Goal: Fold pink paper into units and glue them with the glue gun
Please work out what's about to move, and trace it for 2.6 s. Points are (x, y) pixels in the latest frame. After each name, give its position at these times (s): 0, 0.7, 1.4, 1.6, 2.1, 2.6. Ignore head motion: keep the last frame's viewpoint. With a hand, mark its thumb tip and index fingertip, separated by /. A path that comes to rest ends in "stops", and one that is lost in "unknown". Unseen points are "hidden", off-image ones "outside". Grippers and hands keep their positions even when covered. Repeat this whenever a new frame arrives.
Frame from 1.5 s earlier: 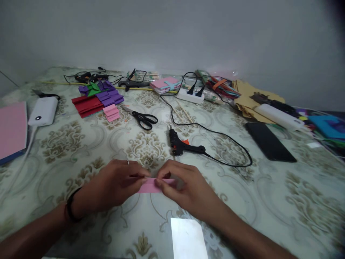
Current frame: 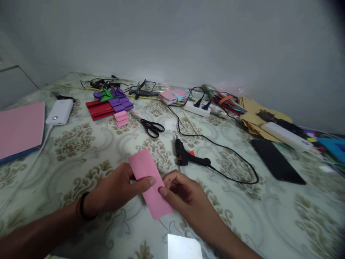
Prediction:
pink paper strip: (150, 184) (161, 175) (157, 188) (156, 187) (154, 194) (153, 196)
left hand: (153, 178)/(147, 189) (154, 185)/(155, 168) (157, 184)/(160, 188) (157, 184)/(159, 190) (155, 186)/(146, 200) (156, 186)/(143, 199)
right hand: (158, 186)/(163, 191) (163, 187)/(160, 175) (162, 184)/(161, 191) (162, 185)/(161, 193) (161, 181)/(162, 191) (160, 183)/(159, 189)

